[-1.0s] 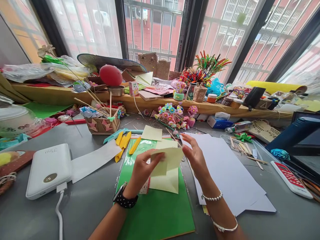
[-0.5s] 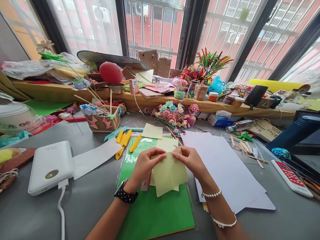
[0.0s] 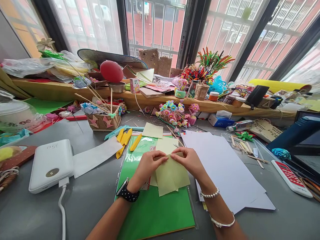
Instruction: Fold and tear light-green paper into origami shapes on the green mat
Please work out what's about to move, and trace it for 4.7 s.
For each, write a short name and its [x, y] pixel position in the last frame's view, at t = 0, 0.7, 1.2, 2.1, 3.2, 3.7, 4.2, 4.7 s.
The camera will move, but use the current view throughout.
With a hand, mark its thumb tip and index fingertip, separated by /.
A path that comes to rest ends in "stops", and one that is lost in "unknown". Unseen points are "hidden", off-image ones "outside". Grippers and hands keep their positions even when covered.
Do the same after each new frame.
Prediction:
left hand: [168, 157]/[169, 160] [166, 157]/[169, 158] [167, 157]/[169, 158] [167, 156]/[168, 158] [167, 154]/[161, 146] [166, 153]/[160, 144] [165, 152]/[158, 146] [167, 154]/[160, 147]

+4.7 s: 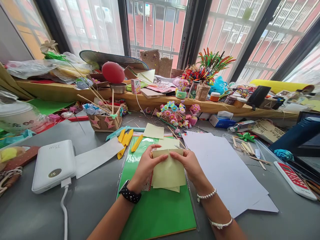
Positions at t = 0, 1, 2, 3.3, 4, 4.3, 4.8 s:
light-green paper piece: [169, 170] [169, 170] [168, 168] [168, 163] stops
left hand: [168, 155]/[161, 147] [168, 153]/[155, 151] [168, 153]/[158, 149] [167, 152]/[157, 148] [167, 152]/[159, 148] [167, 154]/[161, 147] [166, 152]/[158, 146]

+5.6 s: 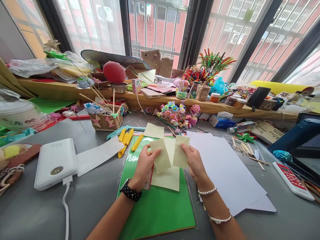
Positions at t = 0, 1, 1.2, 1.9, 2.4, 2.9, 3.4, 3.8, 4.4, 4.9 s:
light-green paper piece: [161, 155] [168, 162] [167, 163] [168, 155] [170, 148] [166, 144] [162, 147] [158, 147] [171, 165] [171, 166]
left hand: [163, 148]/[158, 145] [167, 152]/[170, 154] [167, 153]/[170, 154] [163, 153]/[164, 152] [160, 150]/[156, 147] [165, 149]/[167, 149] [161, 147]/[166, 150] [160, 146]/[164, 147] [172, 160]/[174, 166] [172, 160]/[171, 164]
right hand: [181, 144]/[177, 145] [167, 157]/[174, 159] [170, 154]/[173, 149] [177, 151]/[178, 152] [184, 145]/[182, 147] [175, 149]/[176, 151] [174, 155]/[165, 145] [167, 161]/[160, 149] [171, 152]/[168, 154] [171, 152]/[170, 156]

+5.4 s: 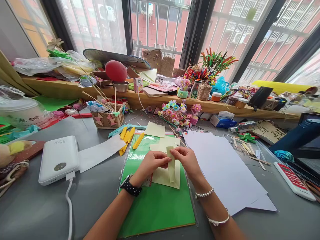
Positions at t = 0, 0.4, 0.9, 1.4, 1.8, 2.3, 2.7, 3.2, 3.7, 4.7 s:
light-green paper piece: [171, 164] [172, 165] [165, 154] [165, 152] [163, 149] [168, 156] [169, 157] [167, 156] [169, 150] [170, 148]
left hand: [173, 159]/[172, 164] [173, 160]/[172, 165] [166, 150]/[167, 152] [165, 149]/[165, 151] [163, 146]/[163, 148] [168, 154]/[169, 150] [168, 156]/[168, 159] [168, 154]/[169, 158] [161, 148]/[163, 151] [156, 145]/[159, 146]
right hand: [171, 150]/[170, 154] [171, 150]/[170, 153] [167, 154]/[166, 157] [167, 154]/[167, 158] [168, 153]/[167, 157] [173, 155]/[170, 157] [174, 154]/[171, 157] [170, 152]/[169, 156] [180, 146]/[178, 148] [179, 148]/[177, 149]

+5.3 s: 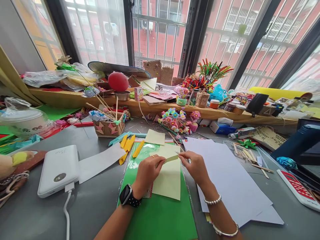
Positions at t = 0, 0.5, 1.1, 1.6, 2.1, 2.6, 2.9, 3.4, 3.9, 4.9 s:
light-green paper piece: [171, 159] [169, 159] [170, 158] [168, 160] [168, 156] [170, 157] [169, 158] [168, 160] [168, 160] [168, 153]
left hand: [163, 160]/[166, 160] [160, 158]/[163, 157] [162, 160]/[166, 160] [163, 161]/[166, 160] [161, 157]/[163, 151] [161, 160]/[164, 160] [160, 159]/[164, 157] [162, 159]/[165, 161] [162, 160]/[166, 160] [163, 154]/[165, 155]
right hand: [181, 156]/[177, 157] [177, 158]/[174, 160] [179, 157]/[175, 158] [172, 161]/[170, 162] [176, 158]/[173, 160] [183, 153]/[179, 152] [175, 159]/[173, 161] [175, 159]/[172, 161] [173, 160]/[171, 163] [180, 152]/[177, 153]

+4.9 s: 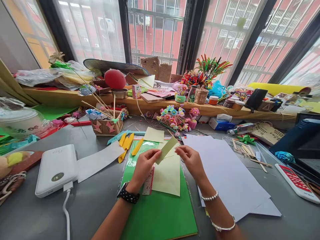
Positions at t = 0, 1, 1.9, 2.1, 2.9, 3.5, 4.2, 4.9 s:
light-green paper piece: [166, 150] [167, 162] [168, 160] [169, 161] [168, 168] [166, 171] [166, 172] [166, 175]
left hand: [161, 152]/[164, 152] [171, 162]/[169, 150] [171, 163]/[169, 153] [171, 164]/[169, 154] [168, 158]/[170, 161] [165, 155]/[164, 165] [169, 158]/[172, 161] [171, 162]/[172, 164]
right hand: [178, 149]/[175, 150] [169, 157]/[170, 161] [170, 156]/[172, 162] [171, 154]/[172, 162] [171, 155]/[170, 152] [172, 159]/[165, 155] [172, 154]/[170, 155] [170, 158]/[169, 158]

